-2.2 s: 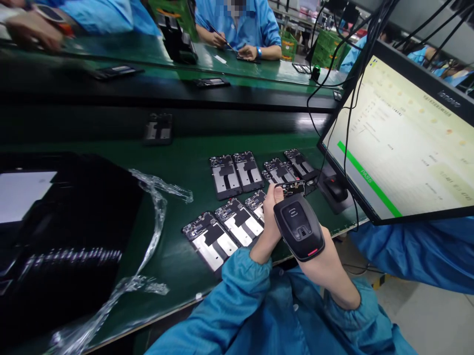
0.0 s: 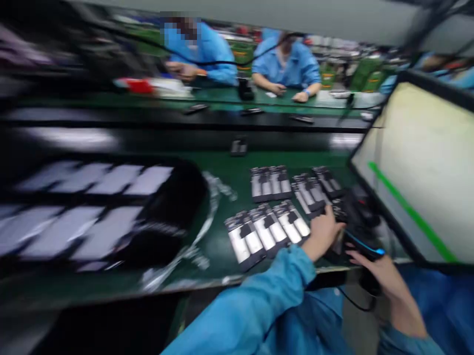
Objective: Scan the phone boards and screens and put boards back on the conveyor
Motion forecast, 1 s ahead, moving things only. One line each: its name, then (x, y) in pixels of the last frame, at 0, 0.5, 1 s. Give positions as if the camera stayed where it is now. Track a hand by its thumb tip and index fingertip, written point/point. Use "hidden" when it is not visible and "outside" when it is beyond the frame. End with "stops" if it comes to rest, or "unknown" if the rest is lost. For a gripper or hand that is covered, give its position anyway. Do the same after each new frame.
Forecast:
black handheld barcode scanner: (364, 243) (355, 237) (347, 233)
black phone board with silver plate: (338, 233) (328, 239) (328, 239)
left hand: (345, 226)/(331, 211) (209, 181)/(211, 183) unknown

